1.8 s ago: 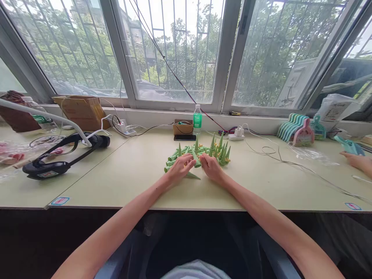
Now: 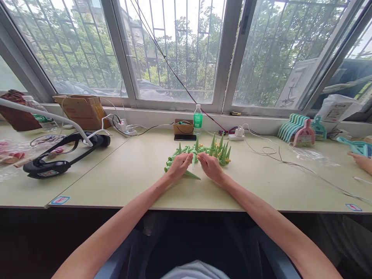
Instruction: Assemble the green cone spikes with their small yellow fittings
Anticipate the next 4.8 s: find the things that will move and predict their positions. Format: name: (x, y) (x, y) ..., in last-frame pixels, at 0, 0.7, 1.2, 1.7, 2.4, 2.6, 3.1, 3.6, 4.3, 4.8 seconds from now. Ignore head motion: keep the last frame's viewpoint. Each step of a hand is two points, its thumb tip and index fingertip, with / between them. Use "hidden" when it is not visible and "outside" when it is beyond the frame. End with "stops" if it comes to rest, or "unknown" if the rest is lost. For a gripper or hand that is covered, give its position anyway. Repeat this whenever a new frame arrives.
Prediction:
left hand: (193, 154)/(189, 166) (195, 158)/(188, 167) (197, 161)/(193, 163) (197, 162)/(194, 162) (191, 153)/(189, 163) (194, 155)/(188, 164) (197, 158)/(187, 165) (196, 158)/(188, 165) (199, 161)/(194, 167) (199, 161)/(191, 167)
right hand: (199, 157)/(198, 162) (200, 158)/(202, 163) (200, 157)/(203, 163) (200, 157)/(203, 163) (200, 155)/(203, 163) (200, 156)/(204, 163) (201, 156)/(206, 163) (200, 156)/(206, 164) (197, 159)/(202, 167) (197, 160)/(204, 167)

